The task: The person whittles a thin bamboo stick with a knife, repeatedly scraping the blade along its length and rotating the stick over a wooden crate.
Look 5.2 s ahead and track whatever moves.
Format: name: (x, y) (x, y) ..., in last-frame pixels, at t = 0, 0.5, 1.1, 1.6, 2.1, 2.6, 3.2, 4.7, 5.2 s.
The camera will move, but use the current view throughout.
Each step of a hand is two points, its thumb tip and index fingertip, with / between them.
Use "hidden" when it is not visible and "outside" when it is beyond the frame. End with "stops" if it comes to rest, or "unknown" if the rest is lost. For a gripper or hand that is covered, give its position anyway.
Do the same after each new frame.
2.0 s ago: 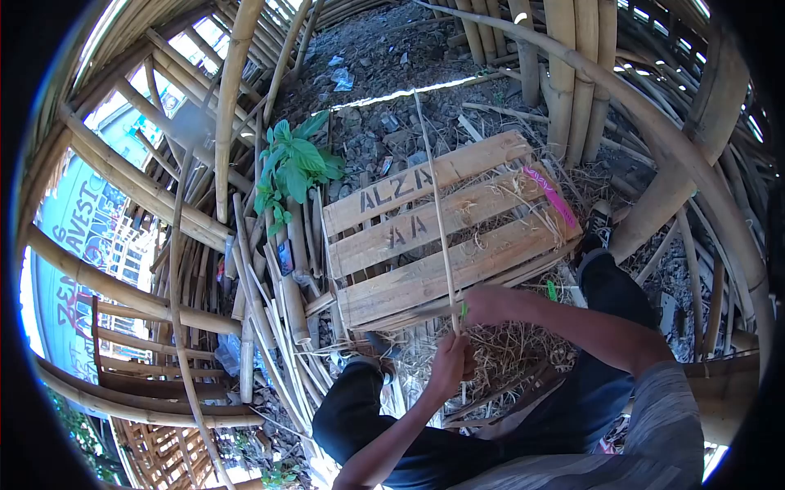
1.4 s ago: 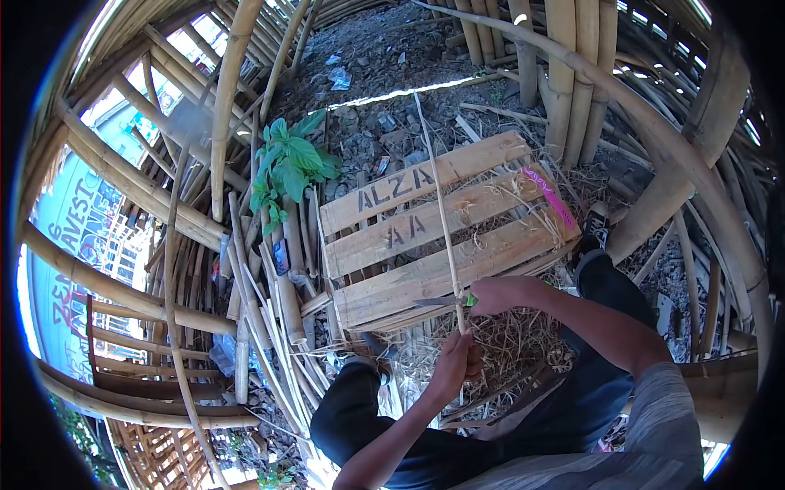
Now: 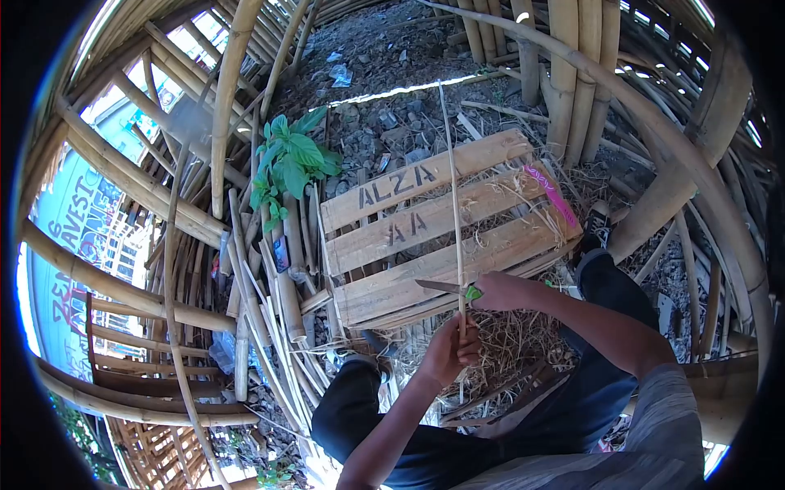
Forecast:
green-handled knife: (461, 290) (457, 287) (465, 298) (452, 311) (461, 296) (462, 304) (458, 264) (468, 257) (476, 248)
left hand: (459, 314)/(467, 327) (456, 312)/(458, 331) (464, 321)/(461, 333) (459, 321)/(456, 330) (458, 321)/(454, 334) (460, 323)/(457, 335) (453, 312)/(449, 327) (460, 309)/(458, 326) (458, 305)/(455, 320)
right hand: (475, 306)/(484, 298) (481, 280)/(488, 276) (478, 312)/(490, 306) (474, 309)/(481, 302) (472, 310)/(484, 299) (472, 321)/(489, 314) (474, 275)/(479, 269) (452, 276)/(458, 275) (460, 265)/(470, 269)

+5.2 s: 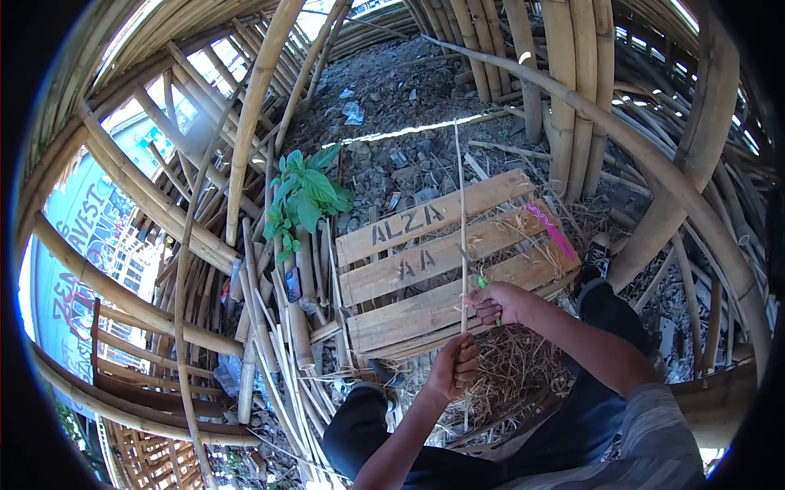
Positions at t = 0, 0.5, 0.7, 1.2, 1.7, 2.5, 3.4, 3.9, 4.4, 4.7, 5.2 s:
thin bamboo stick: (465, 255) (465, 225) (459, 209) (468, 197) (459, 241) (452, 236) (454, 251) (440, 259) (389, 250) (410, 237) (422, 248)
green-handled knife: (481, 281) (495, 257) (491, 248) (480, 251) (541, 190) (468, 268) (462, 268) (539, 190) (557, 198) (556, 193) (459, 299)
left hand: (464, 333)/(462, 347) (467, 321)/(465, 337) (462, 312)/(460, 329) (472, 293)/(474, 306) (470, 293)/(466, 306) (462, 306)/(457, 318) (443, 330)/(438, 344) (422, 339)/(419, 354) (392, 330)/(391, 346) (407, 334)/(407, 352) unknown
right hand: (466, 297)/(475, 300) (469, 274)/(476, 276) (469, 265)/(475, 269) (469, 269)/(475, 260) (534, 191)/(544, 193) (469, 280)/(467, 263) (462, 286)/(463, 279) (523, 204)/(525, 202) (556, 198)/(557, 187) (553, 195)/(562, 191) (461, 307)/(466, 300)

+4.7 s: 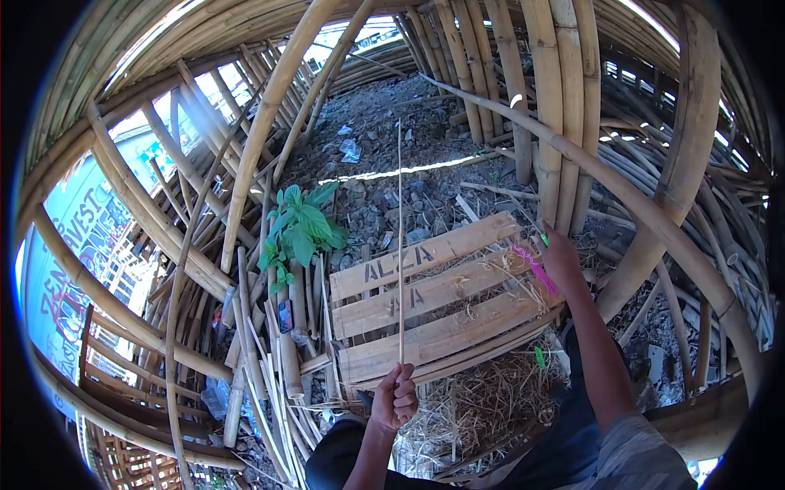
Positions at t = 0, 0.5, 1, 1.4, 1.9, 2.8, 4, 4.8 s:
thin bamboo stick: (401, 276) (412, 286) (422, 296) (424, 286) (421, 282) (477, 303) (435, 274) (438, 275)
green-handled knife: (540, 234) (446, 334) (432, 373) (429, 354) (438, 341) (485, 260) (439, 359) (450, 319)
right hand: (536, 236)/(545, 232) (448, 342)/(453, 335) (436, 382)/(447, 379) (438, 358)/(445, 356) (445, 346)/(450, 343) (490, 265)/(498, 272) (453, 364)/(461, 358) (458, 327)/(463, 323)

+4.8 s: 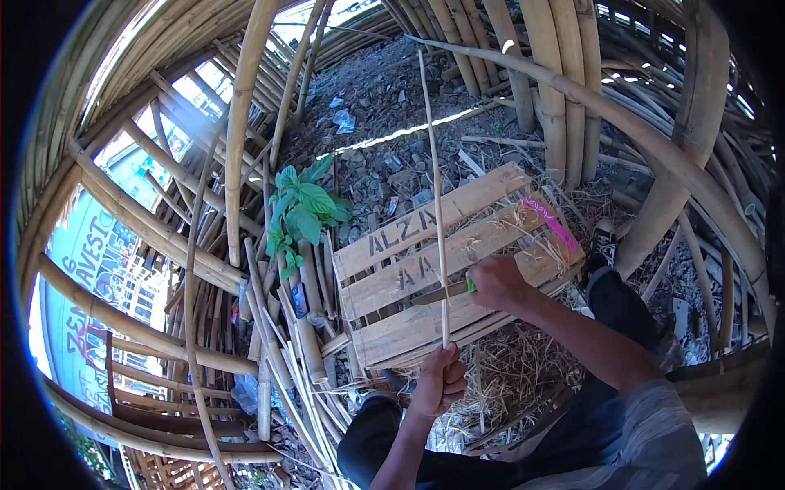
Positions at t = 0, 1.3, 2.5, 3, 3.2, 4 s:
thin bamboo stick: (442, 243) (426, 214) (426, 234) (440, 226) (442, 222) (447, 227)
green-handled knife: (462, 288) (454, 312) (442, 336) (452, 301) (455, 277) (459, 281)
left hand: (448, 344)/(444, 364) (447, 324)/(453, 337) (439, 346)/(443, 361) (447, 340)/(451, 355) stops
right hand: (472, 296)/(476, 291) (466, 319)/(473, 315) (454, 339)/(459, 331) (465, 301)/(472, 295) (469, 279)/(477, 275) (468, 294)/(477, 291)

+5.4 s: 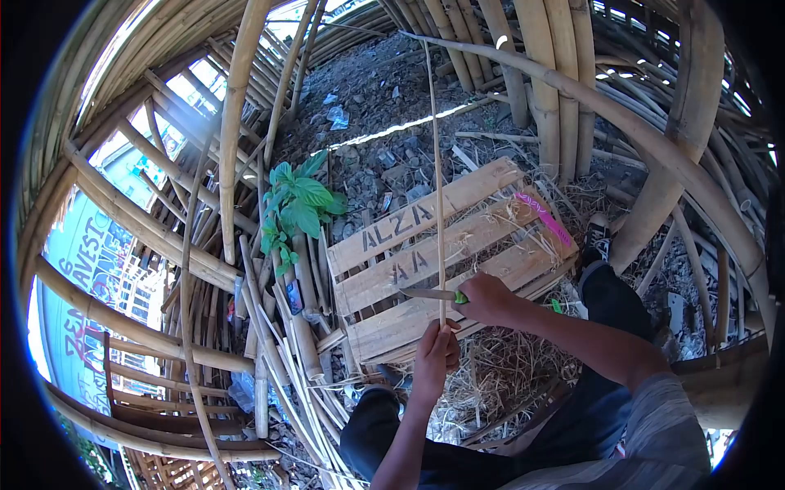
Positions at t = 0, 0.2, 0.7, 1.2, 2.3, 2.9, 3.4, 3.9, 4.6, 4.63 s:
thin bamboo stick: (440, 223) (454, 222) (452, 223) (438, 226) (442, 238) (427, 234) (429, 232) (425, 234) (450, 234) (452, 236)
green-handled knife: (450, 295) (448, 303) (453, 272) (453, 280) (455, 268) (440, 336) (439, 330) (436, 323) (460, 271) (462, 272)
left hand: (447, 328)/(456, 333) (445, 328)/(455, 333) (443, 324)/(457, 330) (439, 325)/(443, 342) (449, 340)/(453, 353) (440, 339)/(445, 357) (439, 337)/(444, 352) (441, 339)/(449, 351) stops
right hand: (454, 306)/(467, 302) (453, 310)/(465, 307) (449, 293)/(445, 305) (449, 297)/(461, 302) (460, 280)/(473, 282) (454, 342)/(462, 333) (453, 327)/(463, 321) (454, 318)/(463, 313) (465, 287)/(476, 288) (462, 289)/(472, 293)

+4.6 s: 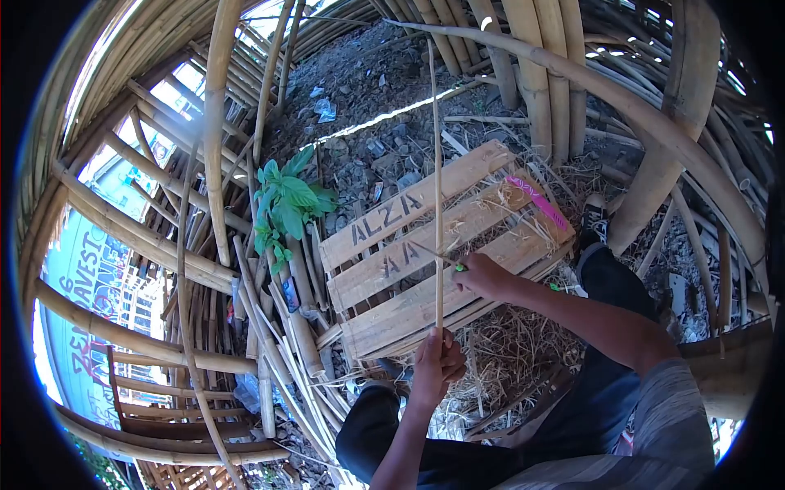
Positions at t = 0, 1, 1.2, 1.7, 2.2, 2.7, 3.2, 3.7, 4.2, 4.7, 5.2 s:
thin bamboo stick: (439, 227) (431, 238) (456, 239) (449, 227) (414, 237) (425, 235) (431, 241) (417, 244) (418, 228) (425, 228) (434, 233)
green-handled knife: (453, 263) (451, 265) (463, 238) (463, 244) (448, 295) (444, 319) (448, 274) (444, 291) (438, 308) (439, 285) (444, 277)
left hand: (433, 329)/(446, 346) (445, 339)/(450, 357) (444, 336)/(450, 358) (445, 328)/(454, 347) (432, 328)/(435, 340) (438, 326)/(446, 335) (440, 332)/(443, 345) (433, 328)/(439, 337) (435, 327)/(442, 337) (434, 326)/(444, 339) (444, 341)/(450, 354)
right hand: (454, 281)/(465, 284) (459, 279)/(468, 276) (470, 241)/(483, 243) (448, 251)/(455, 266) (452, 299)/(468, 295) (458, 326)/(466, 312) (456, 282)/(464, 281) (453, 300)/(463, 293) (446, 314)/(458, 306) (453, 287)/(464, 286) (459, 276)/(467, 274)

